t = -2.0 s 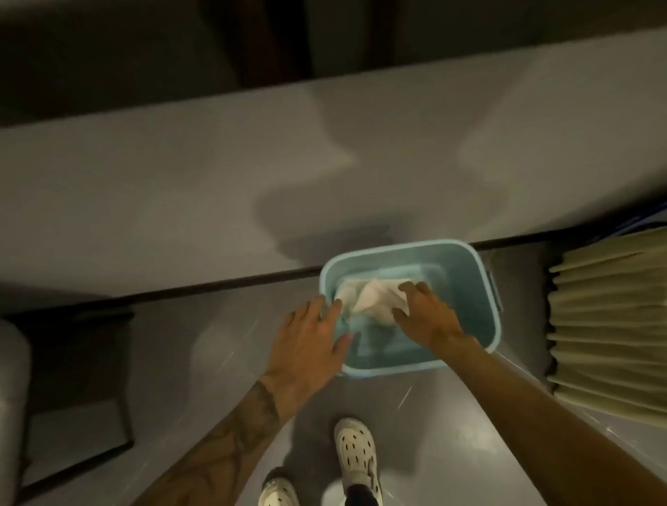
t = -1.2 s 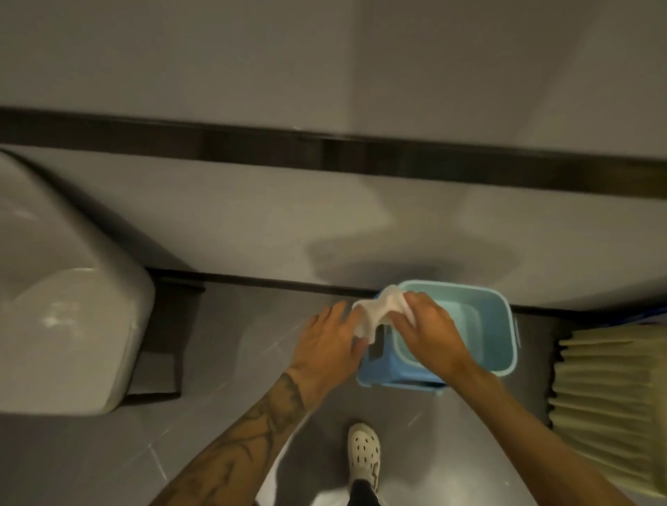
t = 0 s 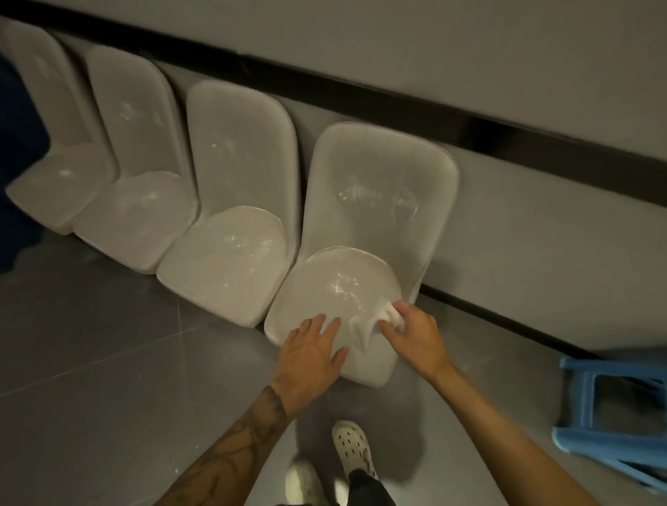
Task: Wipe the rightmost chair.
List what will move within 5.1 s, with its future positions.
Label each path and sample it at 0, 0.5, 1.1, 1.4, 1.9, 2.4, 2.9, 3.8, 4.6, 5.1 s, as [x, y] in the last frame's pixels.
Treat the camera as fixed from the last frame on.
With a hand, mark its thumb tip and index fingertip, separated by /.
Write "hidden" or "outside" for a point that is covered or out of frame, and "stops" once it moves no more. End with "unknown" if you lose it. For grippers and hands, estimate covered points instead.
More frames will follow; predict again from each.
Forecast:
white towel: [375, 323] [344, 319] [358, 335] [369, 323] [361, 326] [375, 306] [382, 299] [351, 341] [383, 299] [370, 283]
left hand: [346, 346]/[335, 315] [313, 326]/[312, 305] [307, 317]/[303, 303] [308, 317]/[304, 301] [306, 316]/[302, 298] stops
right hand: [381, 321]/[383, 315] [356, 330]/[364, 320] [350, 333]/[350, 314] [354, 316]/[362, 298] [350, 317]/[356, 298] [366, 297]/[373, 282] [371, 288]/[381, 277] [341, 332]/[346, 313] [376, 287]/[388, 277] [362, 271]/[372, 261]

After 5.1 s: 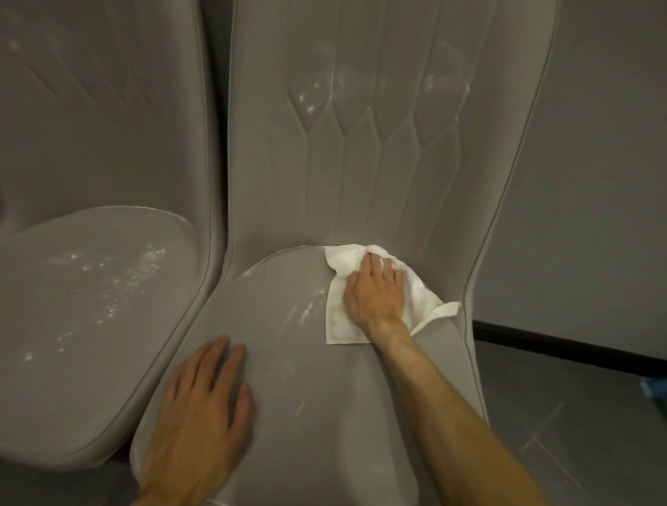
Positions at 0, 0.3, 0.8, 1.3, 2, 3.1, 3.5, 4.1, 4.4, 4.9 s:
white towel: [379, 295] [394, 301] [376, 291] [361, 289] [343, 284] [332, 281] [320, 282] [301, 295] [279, 314] [327, 296]
left hand: [245, 389]/[238, 354] [243, 388]/[237, 352] [241, 387]/[233, 352] [241, 387]/[235, 352] [240, 388]/[235, 353] [242, 385]/[235, 351] [242, 385]/[235, 350] [241, 386]/[235, 350] [239, 389]/[232, 350] [210, 387]/[203, 358]
right hand: [357, 274]/[371, 256] [378, 281]/[391, 268] [353, 271]/[366, 262] [344, 267]/[348, 262] [317, 263]/[315, 259] [308, 262]/[308, 260] [289, 267]/[289, 266] [276, 276]/[267, 269] [251, 303]/[239, 297] [301, 291]/[292, 266]

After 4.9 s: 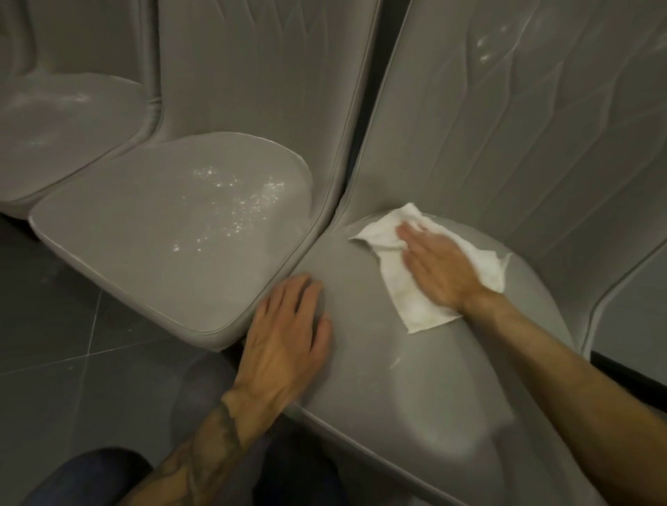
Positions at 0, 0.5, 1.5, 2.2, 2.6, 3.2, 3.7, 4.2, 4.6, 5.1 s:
white towel: [431, 266] [454, 300] [437, 399] [346, 381] [338, 272] [312, 354] [376, 262] [406, 248] [578, 152] outside
left hand: [321, 318]/[313, 290] [283, 298]/[272, 273] [278, 292]/[275, 256] [268, 290]/[267, 257] [260, 283]/[262, 258] [269, 290]/[275, 270] [319, 253]/[322, 236] [360, 168]/[360, 144] [427, 59]/[415, 1] [430, 52]/outside
right hand: [407, 254]/[401, 228] [429, 281]/[426, 256] [407, 391]/[414, 343] [310, 377]/[316, 329] [303, 254]/[311, 240] [263, 343]/[269, 316] [353, 240]/[364, 227] [401, 223]/[416, 196] [569, 138]/[624, 101] outside

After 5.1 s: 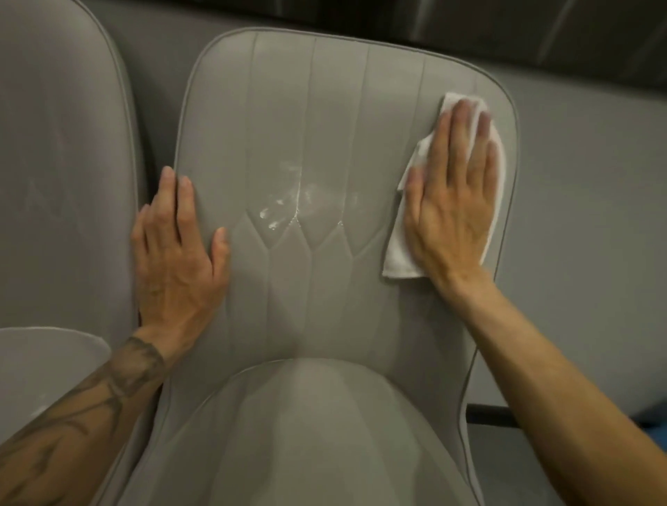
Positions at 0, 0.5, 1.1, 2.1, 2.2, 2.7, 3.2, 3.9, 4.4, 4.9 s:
white towel: [446, 190] [439, 160] [435, 176] [412, 194] [397, 268] [386, 317] [379, 325] [385, 294] [419, 218] [422, 137]
right hand: [426, 166]/[465, 115] [423, 130]/[459, 77] [407, 160]/[435, 106] [388, 181]/[417, 132] [367, 260]/[379, 214] [357, 311]/[368, 272] [356, 311]/[375, 275] [365, 276]/[381, 239] [400, 201]/[431, 158] [412, 102]/[447, 53]

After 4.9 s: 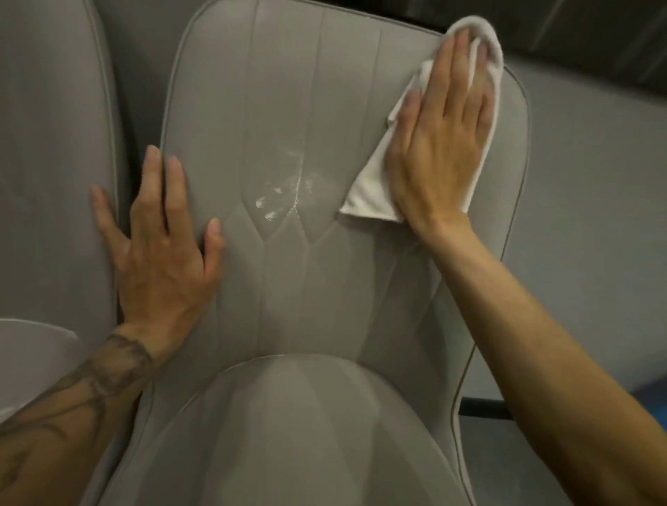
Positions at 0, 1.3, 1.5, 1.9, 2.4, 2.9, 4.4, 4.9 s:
white towel: [434, 127] [341, 298] [349, 295] [339, 313] [350, 254] [357, 189] [301, 301] [293, 310]
right hand: [427, 89]/[468, 38] [312, 291]/[322, 252] [323, 282]/[330, 243] [318, 302]/[327, 267] [331, 237]/[349, 196] [330, 171]/[342, 118] [272, 298]/[271, 261] [266, 314]/[260, 277]

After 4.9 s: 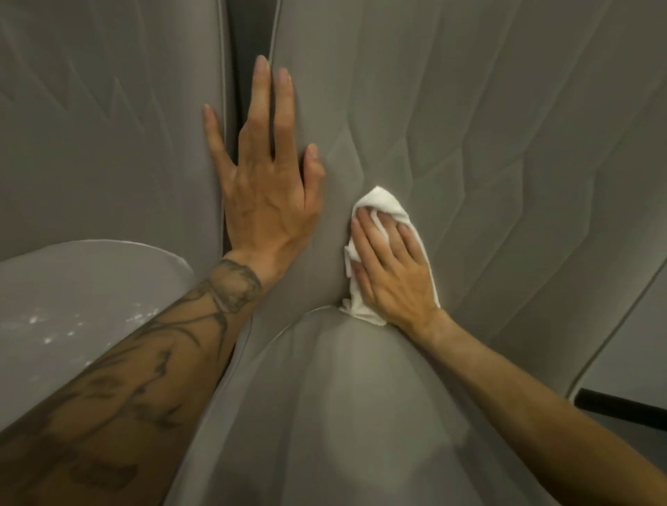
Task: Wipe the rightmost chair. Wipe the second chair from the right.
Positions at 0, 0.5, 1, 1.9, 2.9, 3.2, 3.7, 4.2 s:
white towel: [388, 259] [376, 225] [388, 72] [321, 173] [266, 385] outside [149, 444] [87, 458]
left hand: [301, 143]/[267, 78] [302, 141]/[268, 77] [304, 146]/[276, 75] [275, 259]/[245, 193] outside/[103, 479] outside outside outside
right hand: [356, 260]/[356, 220] [351, 210]/[364, 161] [356, 60]/outside [284, 163]/[263, 109] [205, 429]/[191, 391] [84, 495]/[71, 431] [69, 464]/[117, 391] [25, 429]/[84, 362]

